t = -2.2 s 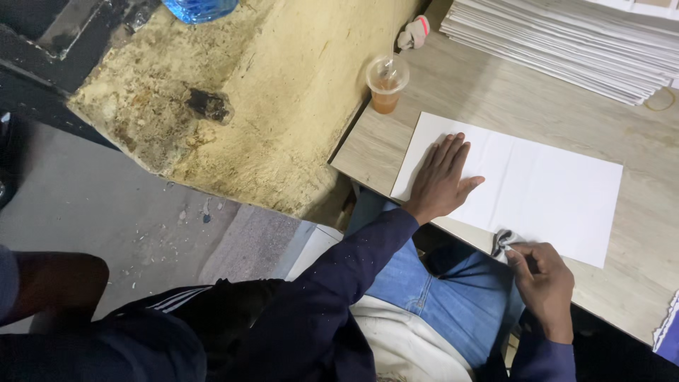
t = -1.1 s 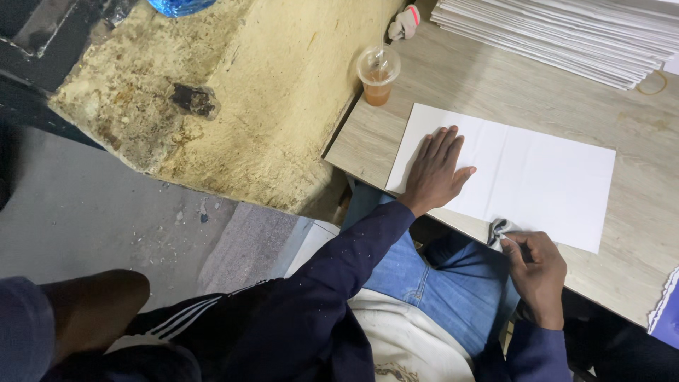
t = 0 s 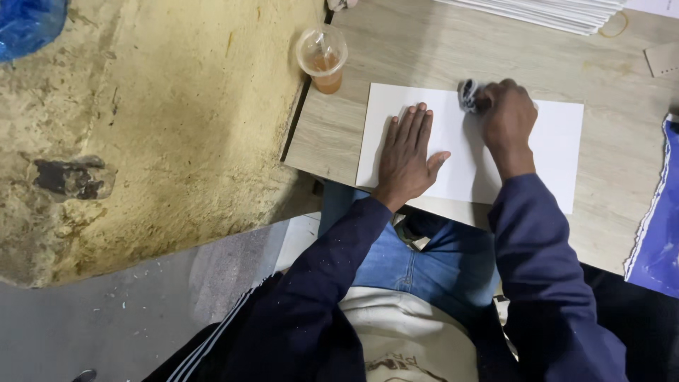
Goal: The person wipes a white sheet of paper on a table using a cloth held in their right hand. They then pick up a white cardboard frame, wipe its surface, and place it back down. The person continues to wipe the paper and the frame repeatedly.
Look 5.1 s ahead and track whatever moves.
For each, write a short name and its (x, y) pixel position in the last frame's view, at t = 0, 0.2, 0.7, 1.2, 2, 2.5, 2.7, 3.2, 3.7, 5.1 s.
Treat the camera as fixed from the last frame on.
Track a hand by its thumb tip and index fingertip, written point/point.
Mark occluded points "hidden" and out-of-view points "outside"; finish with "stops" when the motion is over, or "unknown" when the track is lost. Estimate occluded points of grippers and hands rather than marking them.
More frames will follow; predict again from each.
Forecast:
gray cloth: (472, 95) (468, 126) (448, 91) (448, 93) (500, 102) (479, 92) (464, 160) (445, 106) (445, 155) (577, 130)
left hand: (453, 160)/(431, 119) (448, 155)/(428, 116) (431, 147)/(425, 115) (438, 149)/(422, 117) (438, 153)/(422, 119) (442, 150)/(427, 114) (439, 151)/(423, 115) (419, 138)/(414, 111) (433, 144)/(424, 111) (415, 137)/(408, 103)
right hand: (488, 99)/(481, 101) (480, 147)/(474, 145) (457, 105)/(454, 103) (456, 108)/(453, 108) (498, 119)/(495, 118) (481, 107)/(478, 105) (461, 185)/(462, 179) (447, 126)/(442, 125) (439, 180)/(435, 172) (589, 135)/(578, 140)

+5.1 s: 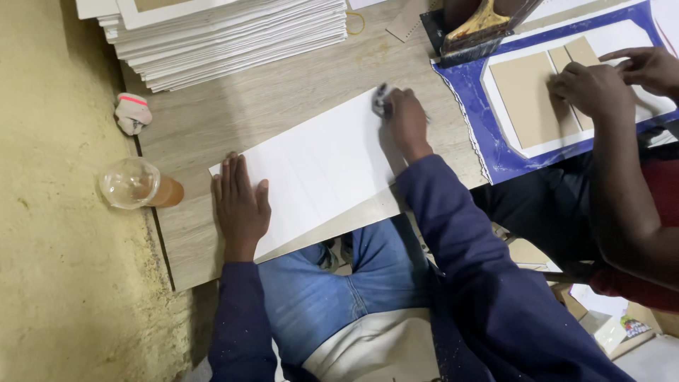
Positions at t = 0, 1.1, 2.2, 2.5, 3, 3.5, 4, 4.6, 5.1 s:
gray cloth: (382, 102) (375, 101) (338, 196) (281, 220) (321, 149) (338, 188) (263, 182) (239, 231) (206, 163)
left hand: (268, 188)/(243, 165) (256, 182)/(231, 164) (269, 184)/(227, 164) (261, 181)/(224, 163) (264, 182)/(224, 163) (262, 179)/(220, 162) (249, 182)/(214, 166) (195, 239)/(185, 211) (240, 219)/(202, 203)
right hand: (391, 101)/(389, 107) (394, 109)/(389, 108) (355, 214)/(345, 207) (299, 239)/(287, 231) (338, 150)/(337, 153) (368, 205)/(362, 194) (299, 166)/(291, 173) (268, 233)/(263, 231) (240, 165)/(238, 166)

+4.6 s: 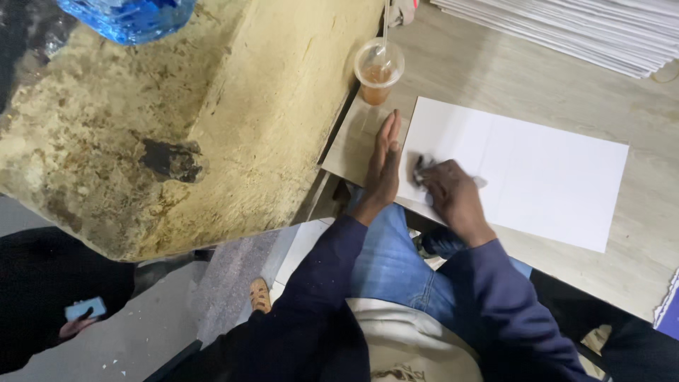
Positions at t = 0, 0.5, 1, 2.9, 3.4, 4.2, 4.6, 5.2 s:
gray cloth: (426, 170) (451, 96) (421, 206) (487, 86) (487, 86) (451, 110) (458, 152) (433, 31)
plain white creased sheet: (511, 173) (511, 173) (511, 173) (511, 173) outside outside stops
left hand: (395, 147)/(392, 119) (437, 162)/(416, 124) (420, 158)/(416, 133) (514, 134)/(517, 116) outside (488, 150)/(468, 116) (452, 182)/(458, 163) (458, 129)/(431, 111)
right hand: (426, 188)/(422, 184) (449, 117)/(446, 116) (407, 228)/(397, 213) (562, 25)/(576, 41) outside (530, 185)/(529, 180) (501, 213)/(497, 205) (501, 216)/(497, 209)

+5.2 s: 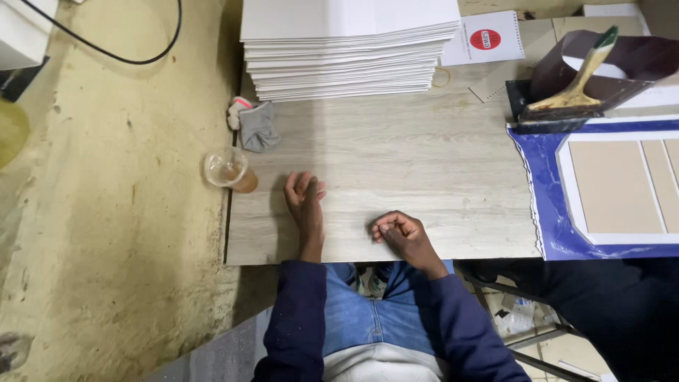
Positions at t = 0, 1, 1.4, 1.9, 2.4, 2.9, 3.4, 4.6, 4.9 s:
gray cloth: (258, 126) (340, 182) (274, 117) (273, 123) stops
white-bordered cover with brown cardboard panels: (626, 188) (626, 188) (626, 188) (626, 231) (433, 211) (345, 227) (335, 267) (360, 248) (361, 242)
left hand: (316, 184)/(294, 179) (343, 205)/(347, 201) (327, 161)/(314, 134) (406, 259)/(410, 258) (387, 236)/(413, 221) (344, 254)/(330, 246) (326, 292)/(319, 255) (272, 252)/(255, 239) (344, 213)/(338, 170)
right hand: (384, 233)/(379, 229) (383, 233)/(378, 229) (391, 241)/(386, 236) (650, 256)/(631, 251) (580, 242)/(585, 219) (374, 177)/(382, 157) (393, 212)/(377, 208) (426, 202)/(424, 191) (429, 200)/(424, 185)

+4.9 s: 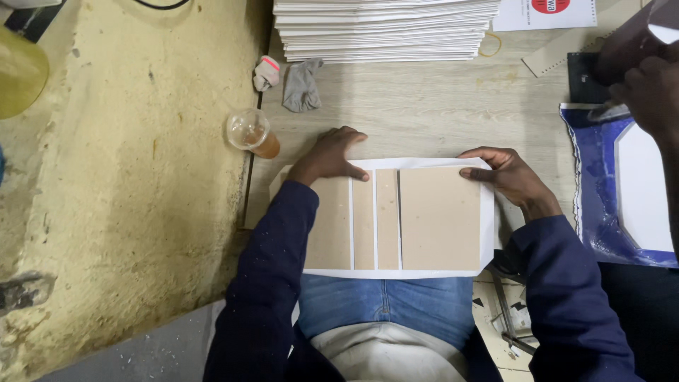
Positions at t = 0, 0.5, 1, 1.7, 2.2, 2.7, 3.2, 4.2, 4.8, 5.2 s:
gray cloth: (301, 86) (301, 86) (301, 86) (301, 86) (301, 86) (301, 86) (301, 86) (437, 129) (417, 127) (461, 132)
white-bordered cover with brown cardboard panels: (384, 219) (386, 203) stops
left hand: (368, 187)/(366, 142) (332, 171)/(328, 160) (341, 170)/(330, 156) (379, 184)/(374, 164) (371, 182)/(375, 165) (354, 183)/(349, 167) (347, 179)/(328, 163) (324, 176)/(322, 161) (327, 177)/(324, 161) (328, 179)/(325, 167)
right hand: (462, 181)/(458, 164) (465, 166)/(465, 159) (402, 178)/(415, 150) (384, 180)/(391, 170) (383, 180)/(381, 160) (380, 180)/(410, 151) (397, 185)/(422, 156) (436, 164)/(435, 157) (409, 162)/(411, 159) (459, 165)/(457, 163)

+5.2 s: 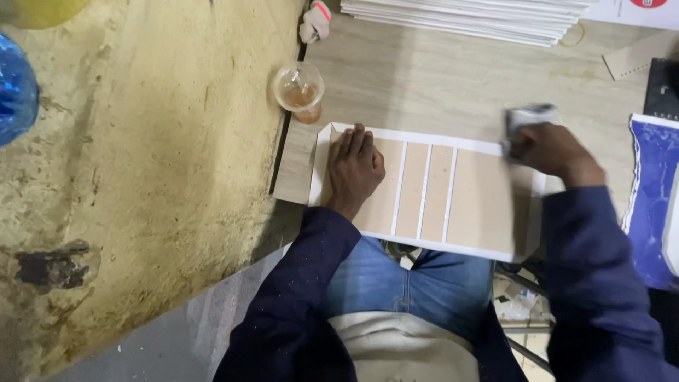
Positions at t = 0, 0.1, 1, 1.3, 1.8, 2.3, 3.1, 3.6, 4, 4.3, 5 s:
gray cloth: (526, 124) (543, 121) (442, 49) stops
white-bordered cover with brown cardboard panels: (428, 192) (426, 185) (421, 226) (424, 228) (457, 199) (481, 168) (440, 176) (442, 180) (445, 182) (444, 180) (439, 183)
left hand: (372, 153)/(371, 139) (373, 152)/(372, 140) (356, 242)/(350, 233) (369, 226)/(351, 224) (400, 249)/(373, 201) (387, 135)/(382, 126) (434, 144)/(435, 133) (439, 156)/(444, 141) (421, 155)/(419, 134) (408, 152)/(410, 139) (391, 149)/(393, 141)
right hand: (511, 160)/(508, 156) (533, 159)/(528, 157) (464, 174)/(477, 173) (362, 218)/(345, 148) (500, 130)/(482, 121) (595, 124)/(593, 122) (440, 158)/(455, 130) (442, 152)/(450, 144) (445, 161)/(456, 150) (446, 155)/(476, 142) (492, 162)/(509, 145)

